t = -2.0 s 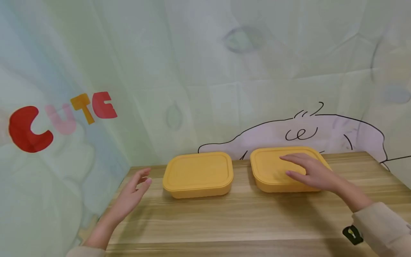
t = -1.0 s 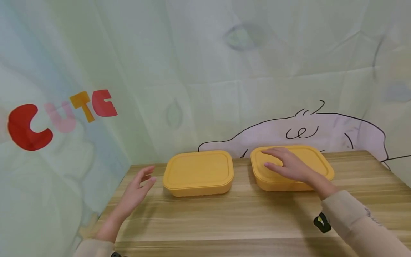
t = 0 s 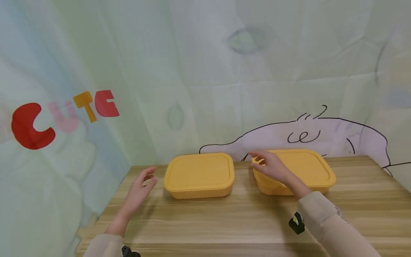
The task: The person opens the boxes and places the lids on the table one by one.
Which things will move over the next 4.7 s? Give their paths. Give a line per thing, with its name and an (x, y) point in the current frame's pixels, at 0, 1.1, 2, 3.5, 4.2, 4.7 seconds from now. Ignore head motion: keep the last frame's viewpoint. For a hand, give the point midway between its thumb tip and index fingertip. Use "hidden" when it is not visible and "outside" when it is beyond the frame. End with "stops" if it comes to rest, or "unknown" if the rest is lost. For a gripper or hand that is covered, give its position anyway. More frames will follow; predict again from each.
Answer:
left hand: (151, 171) (153, 172) (158, 173) (162, 171) stops
right hand: (242, 159) (231, 161) (226, 162) (222, 161) stops

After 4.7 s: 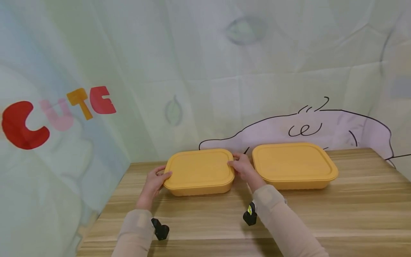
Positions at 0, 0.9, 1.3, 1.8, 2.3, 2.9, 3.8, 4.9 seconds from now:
yellow plastic lid: (200, 168) (199, 171) (199, 174) (198, 177) (198, 180) (198, 183) (197, 187) (194, 193)
yellow plastic box: (200, 191) (199, 194) (198, 197) (197, 201) (197, 204) (197, 208) (196, 213) (194, 221)
left hand: (162, 169) (162, 171) (161, 173) (161, 175) (160, 178) (159, 180) (159, 184) (156, 189)
right hand: (221, 158) (222, 160) (221, 162) (221, 165) (221, 167) (222, 170) (222, 174) (220, 181)

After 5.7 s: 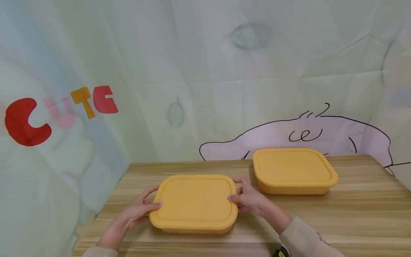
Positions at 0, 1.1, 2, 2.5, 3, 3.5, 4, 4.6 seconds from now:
yellow plastic lid: (195, 201) (193, 208) (192, 215) (191, 219) (190, 221) (189, 225) (188, 228) (188, 231)
yellow plastic box: (194, 231) (192, 239) (191, 248) (189, 253) hidden hidden hidden hidden
left hand: (155, 194) (154, 199) (151, 205) (149, 209) (148, 211) (146, 214) (145, 217) (143, 221)
right hand: (222, 188) (222, 193) (221, 199) (221, 203) (221, 205) (220, 208) (221, 211) (220, 214)

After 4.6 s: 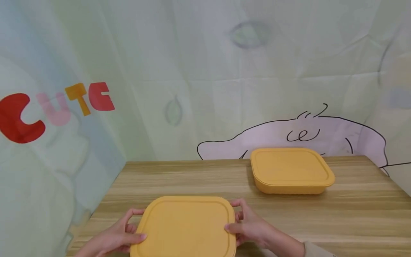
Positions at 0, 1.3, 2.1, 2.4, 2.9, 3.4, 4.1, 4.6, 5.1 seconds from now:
yellow plastic lid: (185, 231) (184, 233) (184, 233) (184, 232) (184, 230) (184, 230) (183, 228) (183, 225) (184, 223)
left hand: (139, 220) (138, 226) (138, 227) (137, 228) (136, 228) (135, 228) (134, 225) (136, 223) (136, 221)
right hand: (218, 214) (220, 217) (224, 217) (224, 216) (223, 212) (223, 212) (223, 212) (222, 209) (222, 206)

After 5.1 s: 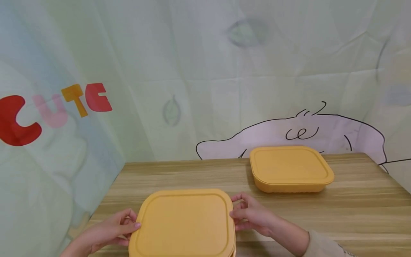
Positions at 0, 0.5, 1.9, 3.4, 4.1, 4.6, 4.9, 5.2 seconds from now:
yellow plastic lid: (183, 223) (185, 220) (186, 215) (187, 206) (187, 202) (187, 200) stops
left hand: (135, 222) (137, 219) (140, 212) (141, 204) (142, 202) (143, 200) stops
right hand: (221, 206) (221, 203) (221, 196) (220, 186) (220, 183) (220, 182) stops

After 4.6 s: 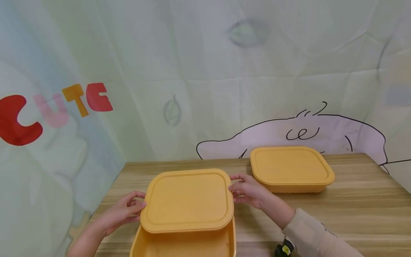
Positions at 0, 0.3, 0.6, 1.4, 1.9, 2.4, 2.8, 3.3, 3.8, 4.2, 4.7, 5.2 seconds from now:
yellow plastic lid: (187, 200) (188, 199) (189, 197) (189, 193) (189, 190) (190, 188) (190, 186) (191, 183) (191, 181) (193, 180) stops
left hand: (143, 200) (143, 199) (144, 198) (143, 193) (144, 192) (145, 190) (145, 189) (147, 186) (148, 183) stops
right hand: (220, 182) (220, 181) (220, 180) (220, 177) (220, 175) (220, 172) (219, 171) (220, 170) stops

